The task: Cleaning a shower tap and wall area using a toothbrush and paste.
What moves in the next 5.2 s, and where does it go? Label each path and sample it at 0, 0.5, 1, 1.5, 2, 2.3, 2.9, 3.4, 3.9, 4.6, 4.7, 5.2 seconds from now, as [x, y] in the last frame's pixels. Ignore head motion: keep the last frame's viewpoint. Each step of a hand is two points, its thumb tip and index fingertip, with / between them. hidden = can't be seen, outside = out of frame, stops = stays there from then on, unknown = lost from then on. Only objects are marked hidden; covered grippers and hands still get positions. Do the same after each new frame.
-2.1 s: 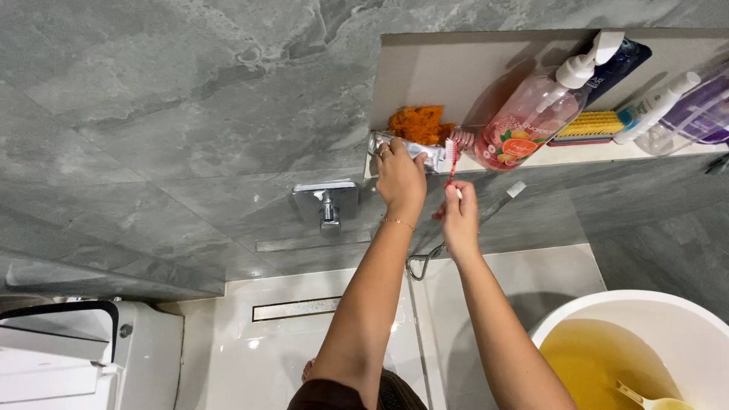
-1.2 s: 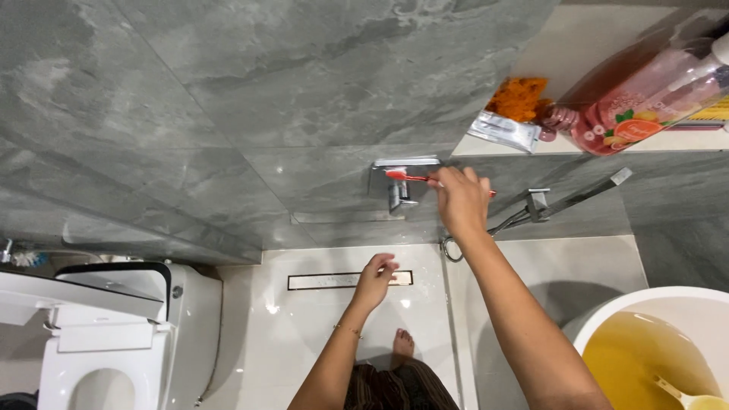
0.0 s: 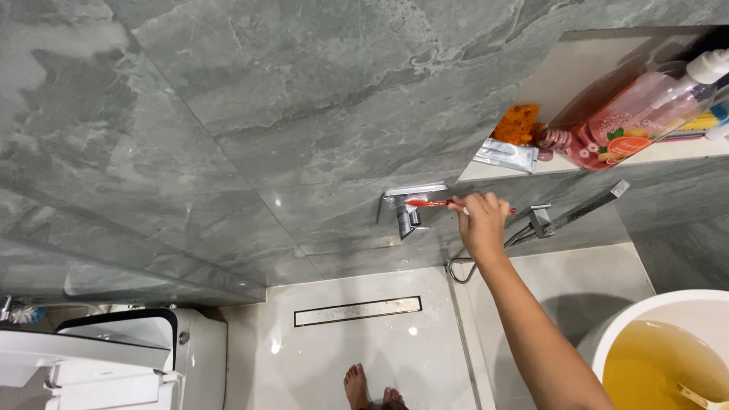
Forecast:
red toothbrush: [453, 205] [435, 198] [444, 192] [423, 194] [449, 193] [458, 196] [438, 197] [453, 194] [457, 197] [473, 192] [436, 193] [429, 182]
small white tube cap: [466, 211] [441, 201] [452, 196] [454, 197] [457, 197] [469, 198] [462, 196] [457, 194] [470, 202] [488, 198] [445, 194] [436, 181]
right hand: [453, 207]/[452, 203] [441, 200]/[439, 198] [440, 191]/[441, 191] [426, 193]/[426, 193] [442, 191]/[448, 193] [451, 197]/[459, 198] [434, 198]/[438, 191] [444, 192]/[455, 192] [453, 198]/[460, 198] [464, 191]/[473, 194] [436, 191]/[445, 193] [433, 181]/[439, 181]

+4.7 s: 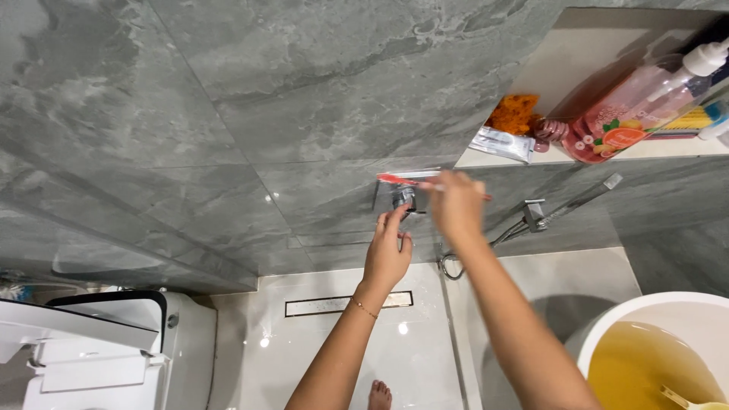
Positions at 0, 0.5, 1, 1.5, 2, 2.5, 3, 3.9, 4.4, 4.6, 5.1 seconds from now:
red toothbrush: [429, 186] [423, 173] [438, 209] [408, 195] [403, 185] [376, 187] [350, 226] [390, 257] [389, 252] [391, 249] [426, 239]
small white tube cap: [439, 187] [431, 173] [450, 233] [457, 251] [441, 275] [434, 278] [429, 285] [456, 198] [472, 145] hidden hidden
left hand: [409, 237]/[409, 206] [406, 237]/[406, 206] [432, 244]/[434, 235] [399, 202]/[393, 203] [396, 190]/[392, 190] [366, 191]/[360, 196] [345, 230]/[345, 237] [384, 266]/[396, 276] [386, 258]/[400, 260] [390, 256]/[403, 261] [414, 247]/[415, 247]
right hand: [430, 183]/[439, 185] [427, 173]/[433, 173] [440, 218]/[436, 222] [442, 237]/[436, 238] [429, 264]/[422, 266] [421, 269]/[415, 272] [414, 276]/[409, 281] [397, 280]/[399, 270] [474, 138]/[477, 135] [488, 149]/[485, 151] [437, 248]/[432, 240]

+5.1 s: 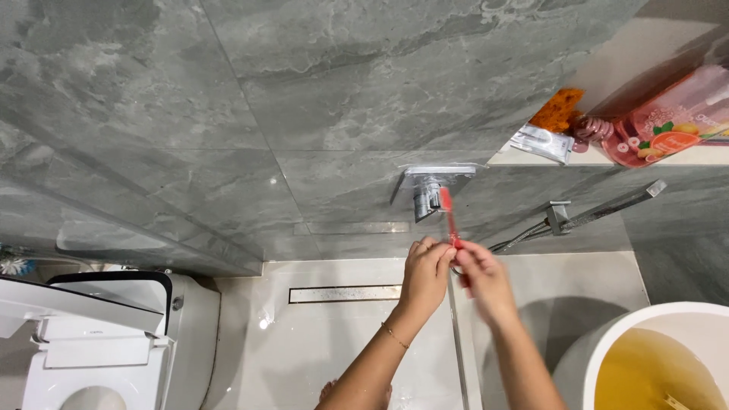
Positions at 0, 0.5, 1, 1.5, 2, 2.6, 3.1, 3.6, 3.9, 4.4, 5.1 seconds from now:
red toothbrush: [456, 240] [495, 207] [468, 213] [483, 206] [475, 205] [484, 215] [477, 207] [451, 214] [486, 225] [486, 228] [474, 230]
left hand: [446, 249]/[447, 248] [440, 235]/[438, 226] [436, 258]/[439, 230] [428, 271]/[428, 235] [408, 280]/[408, 247] [392, 295]/[393, 265] [382, 303]/[384, 278] [381, 302]/[384, 281] [376, 302]/[381, 281] [395, 294]/[400, 274] [400, 290]/[404, 271]
right hand: [467, 251]/[461, 241] [499, 202]/[500, 201] [476, 212]/[481, 215] [480, 204]/[483, 205] [482, 205]/[485, 210] [479, 220]/[481, 217] [474, 213]/[475, 201] [452, 223]/[448, 214] [479, 232]/[480, 223] [485, 236]/[482, 220] [476, 236]/[474, 222]

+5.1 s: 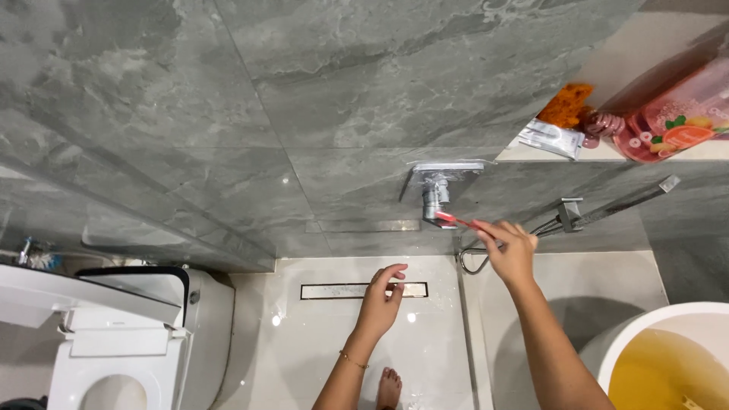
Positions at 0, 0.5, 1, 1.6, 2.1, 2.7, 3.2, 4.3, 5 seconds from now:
red toothbrush: [478, 228] [478, 207] [469, 215] [472, 219] [476, 228] [457, 237] [472, 213] [477, 224] [443, 210]
left hand: [405, 286]/[408, 267] [439, 267]/[441, 250] [450, 260]/[455, 248] [454, 267]/[459, 254] [432, 269]/[437, 257] [424, 257]/[427, 245] [439, 257]/[443, 244] [433, 275]/[438, 262] [435, 287]/[439, 273]
right hand: [480, 233]/[478, 220] [484, 215]/[478, 210] [480, 223]/[465, 213] [483, 225]/[470, 216] [475, 241]/[477, 229] [461, 247]/[460, 236] [479, 221]/[476, 209] [482, 228]/[470, 220] [442, 214]/[438, 211]

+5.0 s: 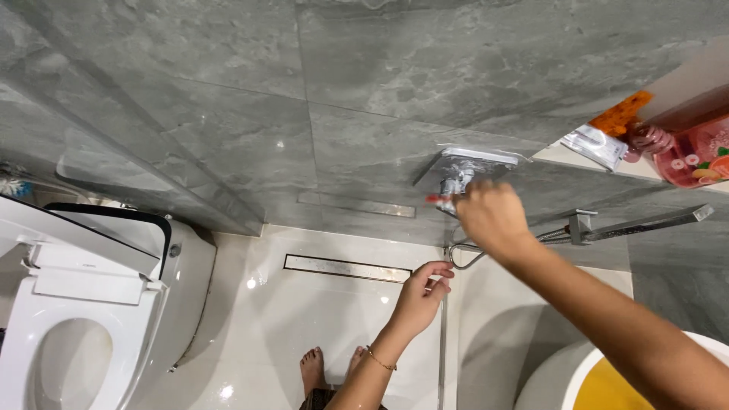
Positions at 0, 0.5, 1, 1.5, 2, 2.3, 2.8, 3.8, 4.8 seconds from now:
red toothbrush: [467, 202] [444, 204] [498, 222] [482, 249] [464, 231] [464, 230] [544, 255] outside [615, 283]
handheld shower wand: [652, 224] [652, 224] [652, 224] [652, 224] [652, 224] [652, 224] [652, 224] outside [602, 278]
chrome tap lever: [450, 207] [450, 207] [450, 207] [450, 207] [450, 207] [450, 207] [450, 207] [461, 206] [462, 195]
left hand: [443, 281]/[450, 267] [426, 284]/[432, 271] [415, 288]/[423, 276] [415, 281]/[422, 271] [455, 237]/[456, 209] [460, 234]/[462, 207] [448, 230]/[447, 211] [470, 214]/[471, 208] [474, 195]/[468, 195]
right hand: [466, 206]/[461, 202] [457, 198]/[463, 202] [499, 229]/[494, 221] [478, 254]/[482, 242] [465, 240]/[466, 231] [464, 237]/[465, 229] [528, 255]/[533, 256] outside [582, 291]/[586, 281]

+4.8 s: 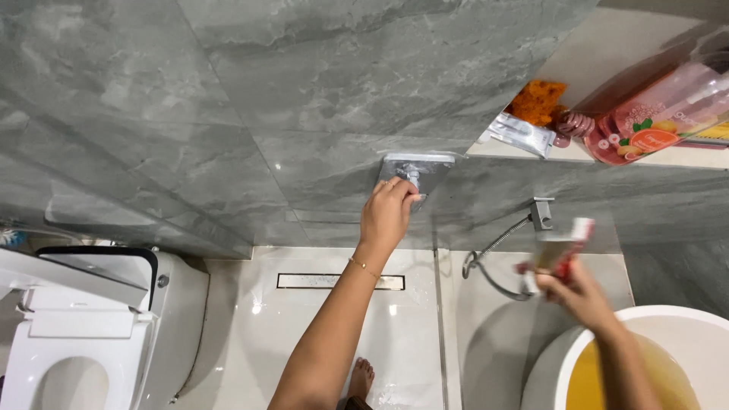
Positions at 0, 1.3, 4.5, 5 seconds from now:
red toothbrush: [566, 261] [408, 325] hidden outside
handheld shower wand: [551, 257] [389, 320] [377, 285] [418, 270]
chrome tap lever: [412, 196] [399, 220] stops
left hand: [416, 195]/[411, 195] [386, 343]/[386, 324] [361, 335]/[367, 333] [408, 297]/[410, 297]
right hand: [538, 273]/[542, 263] [387, 331]/[391, 325] unknown

